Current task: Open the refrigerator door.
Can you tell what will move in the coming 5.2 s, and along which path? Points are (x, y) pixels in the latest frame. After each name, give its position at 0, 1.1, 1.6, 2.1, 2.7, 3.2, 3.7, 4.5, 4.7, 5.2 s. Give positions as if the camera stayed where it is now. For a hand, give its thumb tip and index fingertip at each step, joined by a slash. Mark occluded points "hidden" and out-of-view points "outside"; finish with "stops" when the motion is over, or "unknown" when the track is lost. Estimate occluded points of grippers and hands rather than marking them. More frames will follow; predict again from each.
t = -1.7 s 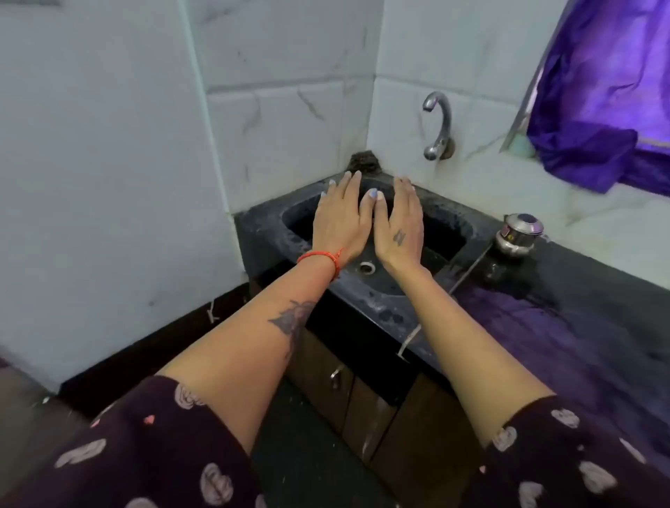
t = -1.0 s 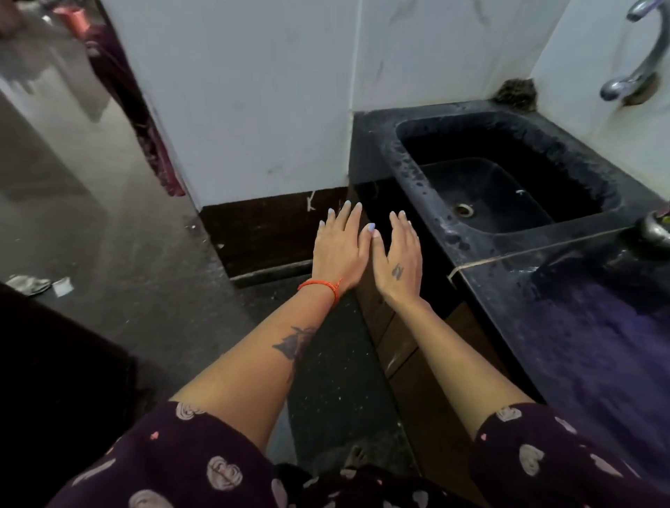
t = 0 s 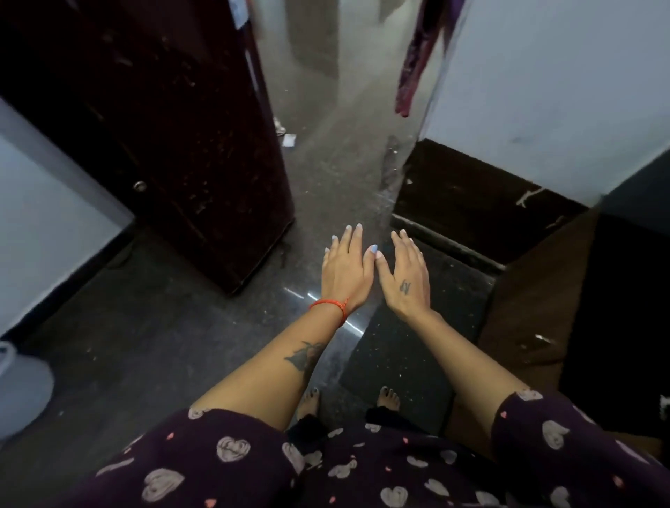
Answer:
maroon refrigerator door: (173, 120) (173, 120) (173, 120) (173, 120) (162, 88) (164, 89) (187, 89) (221, 101) (231, 102) (246, 112)
left hand: (370, 246)/(356, 225) (226, 260)/(194, 261) (169, 216)/(136, 224) (92, 131)/(59, 148) (42, 58)/(29, 85) (50, 61)/(39, 88) (129, 83)/(108, 87) (213, 57)/(145, 68) (251, 58)/(189, 63) (351, 46)/(288, 50)
right hand: (379, 251)/(396, 229) (241, 257)/(244, 232) (181, 214)/(189, 187) (108, 130)/(114, 106) (43, 87)/(63, 82) (59, 89)/(63, 80) (135, 109)/(134, 96) (260, 103)/(250, 87) (291, 98)/(279, 80) (359, 85)/(360, 63)

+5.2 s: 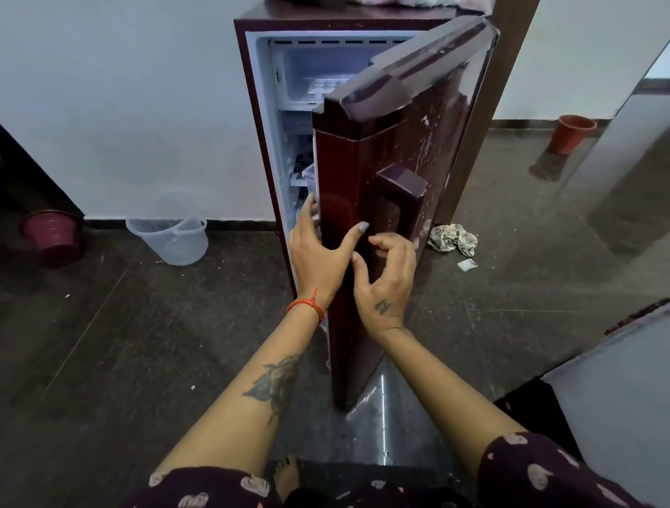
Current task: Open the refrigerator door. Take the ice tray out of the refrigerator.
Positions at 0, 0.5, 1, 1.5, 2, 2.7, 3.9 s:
maroon refrigerator door: (389, 215) (427, 231) (466, 239) (479, 236) (484, 238) (498, 224) (498, 224)
left hand: (364, 221)/(316, 192) (446, 252)/(424, 251) (539, 274)/(513, 255) (574, 284)/(578, 249) (574, 279)/(575, 252) (428, 245)/(412, 224) (345, 162)/(331, 144)
right hand: (356, 252)/(372, 239) (429, 285)/(485, 252) (523, 299)/(579, 269) (581, 298)/(646, 269) (595, 297)/(632, 275) (437, 254)/(443, 233) (349, 161)/(363, 152)

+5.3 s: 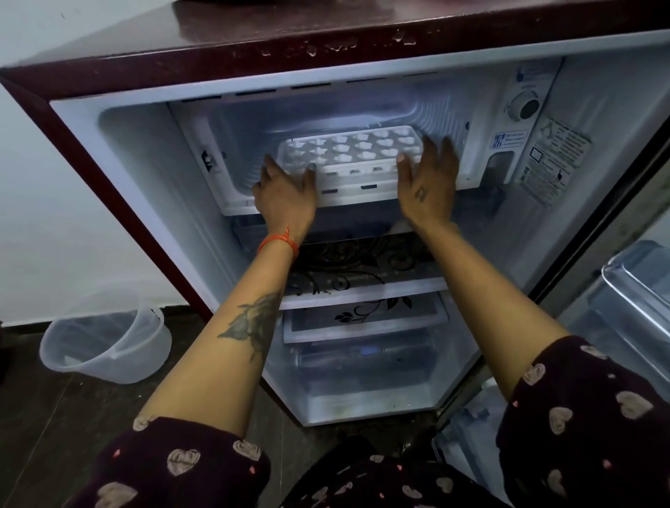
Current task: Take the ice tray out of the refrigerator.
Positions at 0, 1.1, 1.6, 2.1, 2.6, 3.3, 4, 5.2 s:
white ice tray: (351, 150) (344, 166) (351, 234) (339, 334) outside outside hidden hidden
left hand: (308, 165)/(261, 156) (279, 196)/(263, 190) (265, 281)/(264, 262) (241, 394)/(234, 365) outside outside unknown
right hand: (403, 155)/(428, 135) (421, 165)/(421, 172) (438, 259)/(441, 262) (443, 349)/(444, 355) outside outside unknown

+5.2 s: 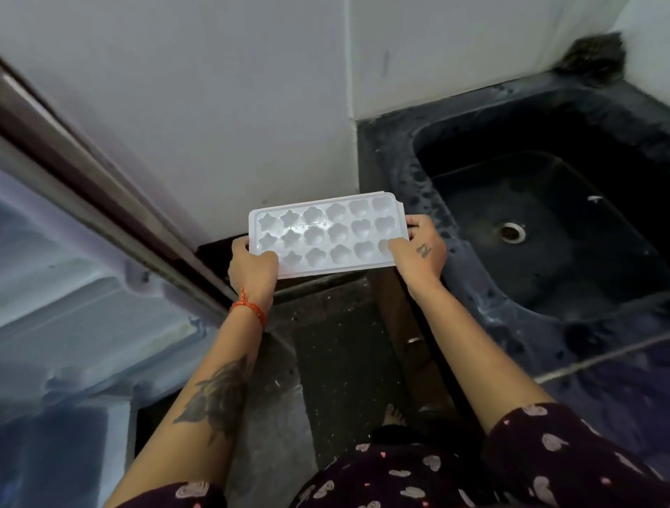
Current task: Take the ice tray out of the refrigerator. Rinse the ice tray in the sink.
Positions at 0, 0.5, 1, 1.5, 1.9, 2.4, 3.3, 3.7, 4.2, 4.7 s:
white ice tray: (327, 235) (420, 190) (489, 179) (564, 176) (593, 160) (623, 127) (633, 122) (636, 121) (639, 119) (632, 130)
left hand: (265, 258)/(253, 240) (352, 189)/(344, 169) (423, 157)/(427, 137) (496, 127)/(504, 129) (525, 115)/(532, 119) (555, 87)/(564, 91) (575, 79)/(584, 80) (577, 78)/(584, 80) (576, 77)/(584, 79) (574, 87)/(578, 92)
right hand: (385, 242)/(400, 222) (483, 217)/(500, 202) (540, 220)/(569, 217) (612, 223)/(643, 224) (646, 210)/outside outside outside outside outside outside

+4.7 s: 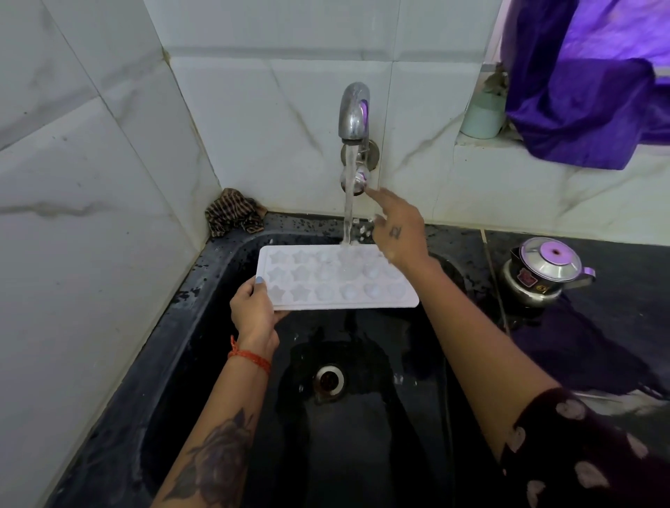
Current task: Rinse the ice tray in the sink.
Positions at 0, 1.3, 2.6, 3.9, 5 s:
white ice tray: (336, 277) (356, 289) (372, 289) (329, 287) (326, 279)
left hand: (260, 278)/(266, 272) (284, 293)/(293, 283) (303, 290)/(308, 282) (254, 294)/(259, 288) (254, 284)/(258, 278)
right hand: (381, 218)/(367, 192) (427, 287)/(423, 281) (443, 287)/(439, 277) (343, 187)/(361, 171) (342, 169)/(350, 186)

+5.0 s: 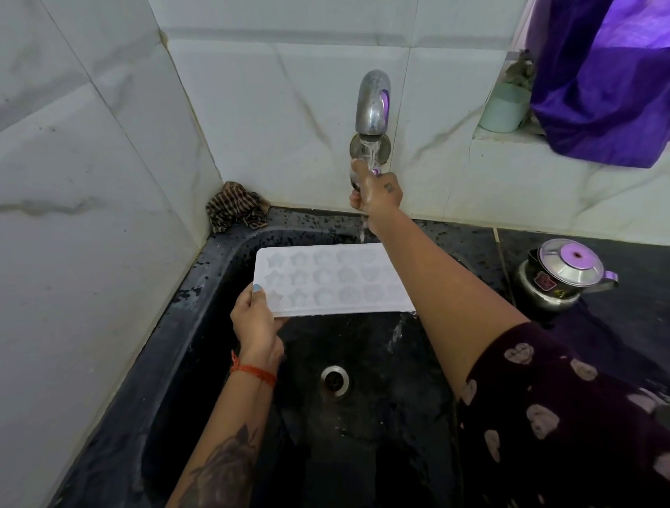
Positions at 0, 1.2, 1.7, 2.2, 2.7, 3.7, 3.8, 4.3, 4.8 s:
white ice tray: (334, 280) (341, 306) (342, 322) (346, 333) (347, 334) (351, 326) stops
left hand: (258, 286)/(263, 279) (250, 312)/(258, 302) (241, 313)/(250, 326) (239, 316)/(249, 337) (235, 313)/(248, 336) (247, 304)/(253, 330) stops
right hand: (352, 164)/(360, 182) (378, 294)/(396, 275) (392, 305)/(406, 284) (399, 314)/(415, 294) (400, 317)/(412, 296) (384, 307)/(385, 284) (386, 308)/(387, 288) (381, 313)/(386, 294) (383, 314)/(387, 296)

